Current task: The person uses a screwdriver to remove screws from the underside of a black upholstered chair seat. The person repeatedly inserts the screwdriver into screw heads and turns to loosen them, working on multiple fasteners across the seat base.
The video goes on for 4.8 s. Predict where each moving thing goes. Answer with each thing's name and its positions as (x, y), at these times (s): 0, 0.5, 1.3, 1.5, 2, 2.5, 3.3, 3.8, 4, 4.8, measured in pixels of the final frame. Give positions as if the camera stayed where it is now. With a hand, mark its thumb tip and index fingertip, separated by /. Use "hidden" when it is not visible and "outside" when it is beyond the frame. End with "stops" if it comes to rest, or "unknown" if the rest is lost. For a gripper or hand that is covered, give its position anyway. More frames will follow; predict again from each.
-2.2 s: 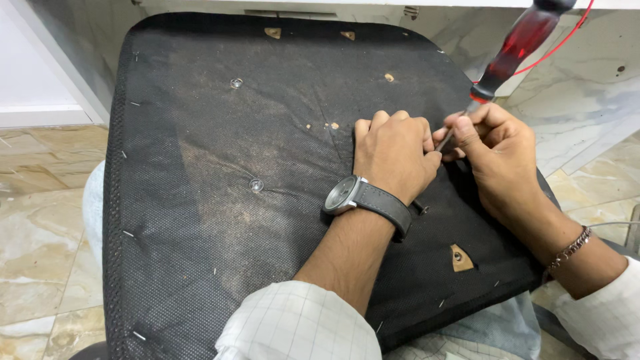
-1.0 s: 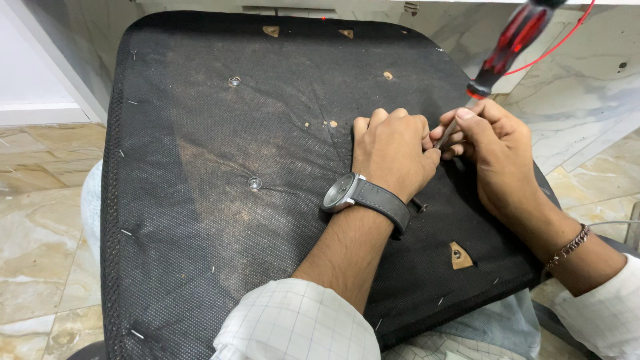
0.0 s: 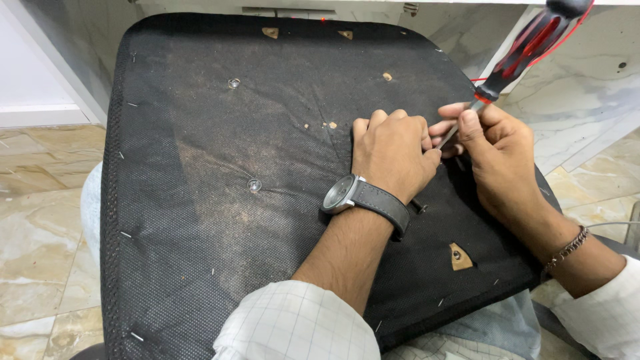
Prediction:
red and black screwdriver: (503, 76) (508, 77) (495, 75) (498, 74) (496, 80) (496, 81) (494, 69) (488, 75) (488, 71) (492, 84)
right hand: (465, 112)/(445, 112) (456, 120)/(457, 123) (449, 121)/(451, 127) (455, 119)/(443, 122) (447, 125)/(451, 131) (449, 123)/(452, 132) (460, 118)/(448, 122) (456, 117)/(454, 121) (465, 114)/(455, 112) (452, 120)/(458, 120)

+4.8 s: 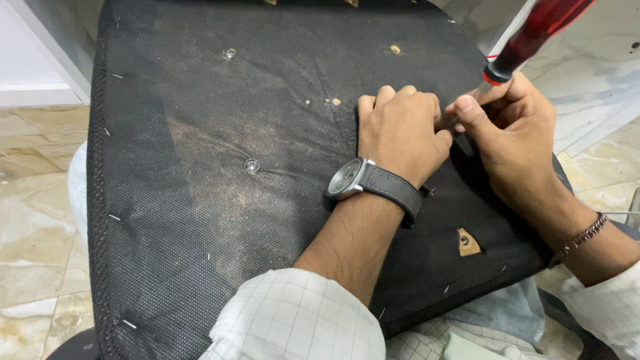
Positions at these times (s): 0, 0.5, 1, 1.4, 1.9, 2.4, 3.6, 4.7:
red and black screwdriver: (511, 57) (514, 47) (515, 44) (520, 55) (495, 44) (498, 42) (519, 51) (485, 50)
right hand: (464, 98)/(471, 98) (488, 91)/(457, 88) (483, 96)/(457, 87) (466, 103)/(477, 104) (459, 99)/(458, 100) (466, 97)/(450, 102) (477, 90)/(446, 90) (454, 108)/(461, 107)

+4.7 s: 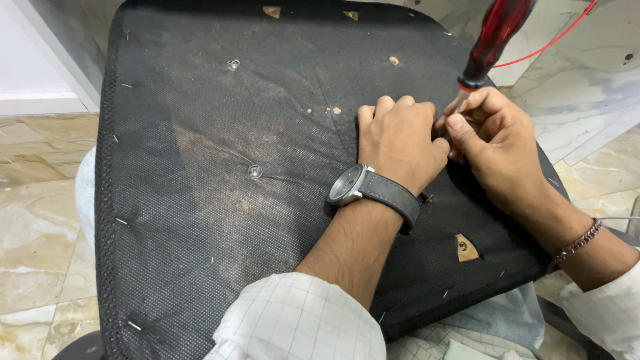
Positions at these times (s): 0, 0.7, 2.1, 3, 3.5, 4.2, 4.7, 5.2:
red and black screwdriver: (480, 63) (506, 64) (511, 65) (509, 63) (484, 63) (506, 55) (513, 61) (500, 62)
right hand: (451, 118)/(458, 117) (458, 108)/(450, 112) (456, 109)/(446, 117) (461, 105)/(458, 120) (455, 114)/(445, 119) (474, 104)/(453, 105) (470, 104)/(453, 107) (455, 110)/(464, 113)

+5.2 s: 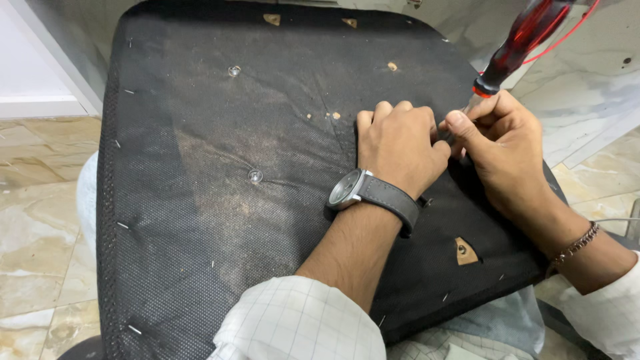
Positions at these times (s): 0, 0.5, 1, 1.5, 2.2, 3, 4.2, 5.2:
red and black screwdriver: (499, 68) (507, 71) (498, 69) (479, 61) (497, 68) (491, 64) (488, 72) (505, 72)
right hand: (454, 115)/(463, 118) (459, 117)/(458, 120) (468, 110)/(448, 114) (458, 117)/(445, 111) (469, 110)/(446, 112) (464, 113)/(444, 115) (449, 123)/(457, 124) (465, 110)/(452, 115)

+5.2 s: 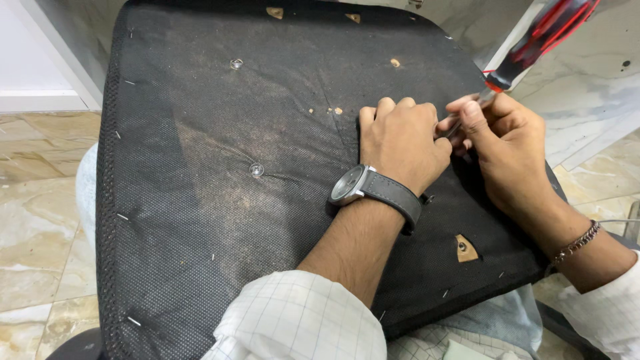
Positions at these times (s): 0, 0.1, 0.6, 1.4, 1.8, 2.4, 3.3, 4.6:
red and black screwdriver: (510, 67) (510, 67) (502, 65) (499, 61) (499, 55) (500, 62) stops
right hand: (469, 105)/(456, 110) (472, 103)/(453, 106) (466, 105)/(466, 119) (468, 104)/(457, 113) (466, 109)/(455, 111) (469, 107)/(451, 110) (478, 104)/(454, 105) (472, 106)/(459, 111)

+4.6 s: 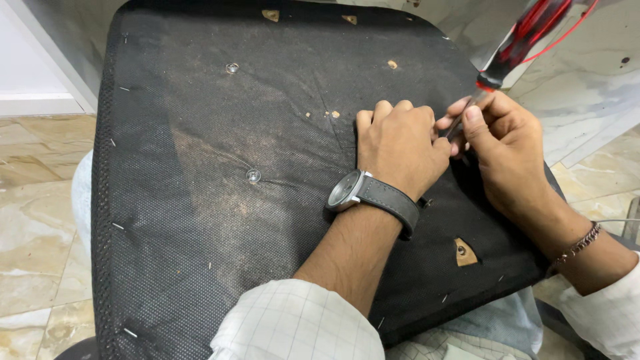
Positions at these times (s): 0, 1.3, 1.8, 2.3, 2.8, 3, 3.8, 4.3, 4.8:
red and black screwdriver: (501, 65) (502, 63) (499, 65) (502, 69) (487, 64) (477, 60) (516, 68) (505, 73) (518, 68)
right hand: (470, 108)/(457, 113) (472, 105)/(448, 103) (472, 107)/(456, 112) (458, 112)/(453, 114) (457, 113)/(465, 116) (459, 113)/(455, 110) (475, 101)/(456, 111) (472, 102)/(449, 111) (480, 103)/(452, 99)

